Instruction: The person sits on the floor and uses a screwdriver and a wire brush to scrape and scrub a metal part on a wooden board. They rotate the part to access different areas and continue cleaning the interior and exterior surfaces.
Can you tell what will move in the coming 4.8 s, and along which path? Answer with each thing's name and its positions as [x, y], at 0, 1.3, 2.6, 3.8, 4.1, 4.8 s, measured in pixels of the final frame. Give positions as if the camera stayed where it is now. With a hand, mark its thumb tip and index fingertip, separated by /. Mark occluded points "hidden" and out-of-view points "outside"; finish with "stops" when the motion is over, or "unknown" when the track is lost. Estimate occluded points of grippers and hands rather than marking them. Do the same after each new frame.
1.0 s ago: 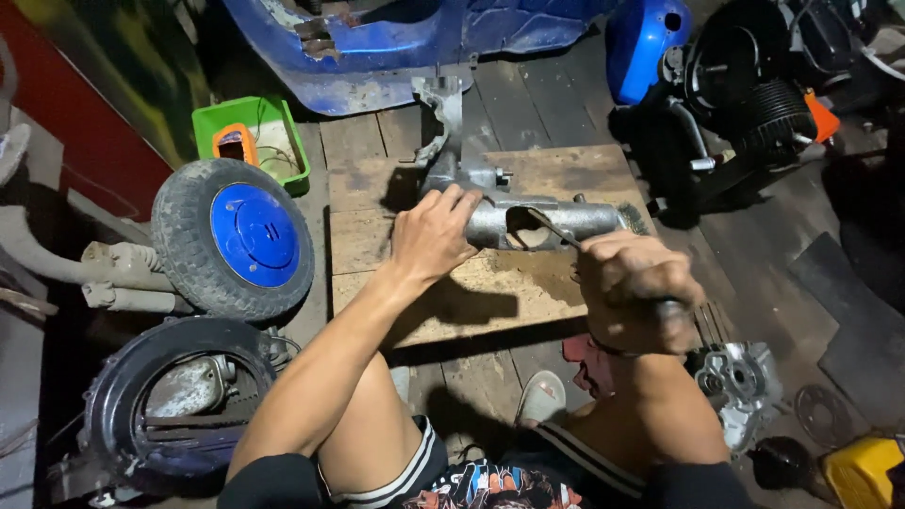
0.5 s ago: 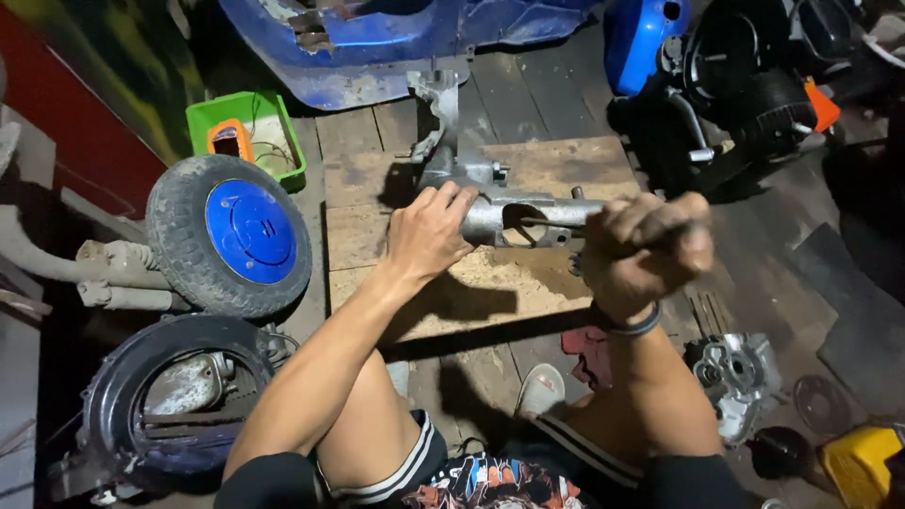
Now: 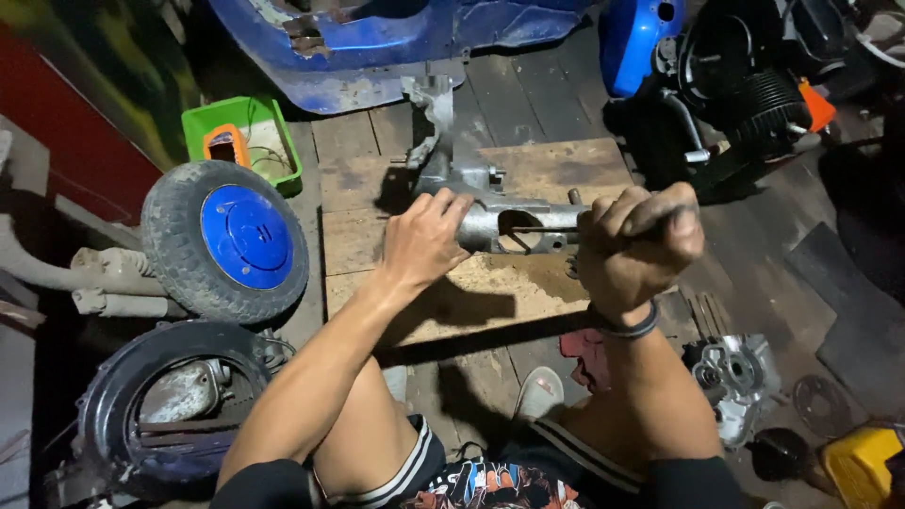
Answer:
grey metal engine casing: [471, 191] [479, 192] [428, 172] [408, 177] [420, 182] [430, 182]
screwdriver with dark handle: [580, 229] [560, 251] [538, 228] [463, 210] [473, 223] [481, 231]
left hand: [459, 245]/[465, 207] [453, 247]/[455, 204] [396, 229]/[377, 176] [370, 252]/[362, 188] [378, 253]/[380, 195] [403, 252]/[408, 197]
right hand: [693, 216]/[651, 225] [622, 325]/[609, 280] [631, 215]/[608, 207] [530, 192]/[507, 195] [540, 208]/[519, 212] [540, 232]/[512, 220]

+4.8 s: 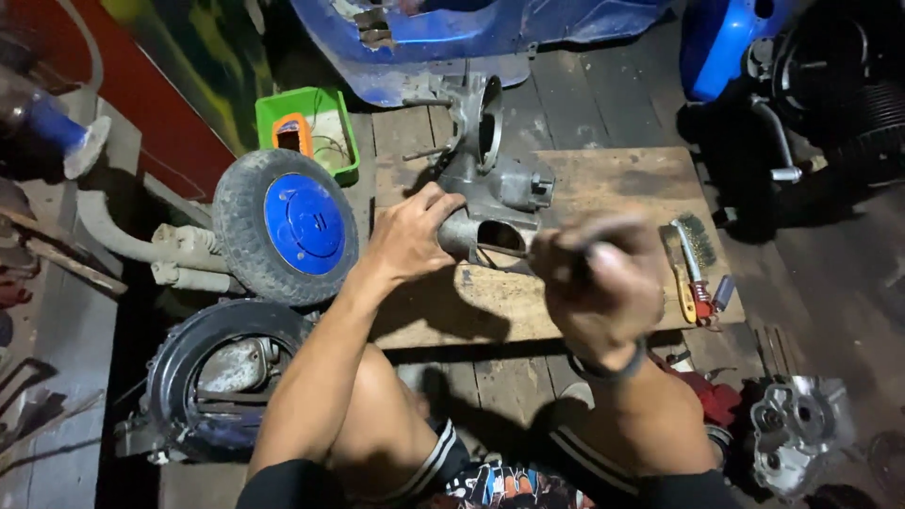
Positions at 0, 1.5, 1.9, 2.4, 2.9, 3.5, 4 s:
screwdriver with dark handle: [532, 257] [544, 266] [518, 263] [520, 270] [541, 273] [569, 277] [534, 271]
left hand: [449, 258]/[460, 205] [442, 265]/[430, 210] [437, 259]/[427, 209] [448, 258]/[434, 212] [457, 263]/[441, 214] [438, 257]/[435, 207] [454, 261]/[444, 215]
right hand: [596, 266]/[566, 248] [633, 292]/[621, 276] [569, 274]/[551, 265] [538, 280]/[540, 279] [606, 297]/[593, 298] [658, 324]/[631, 316] [610, 330]/[587, 328]

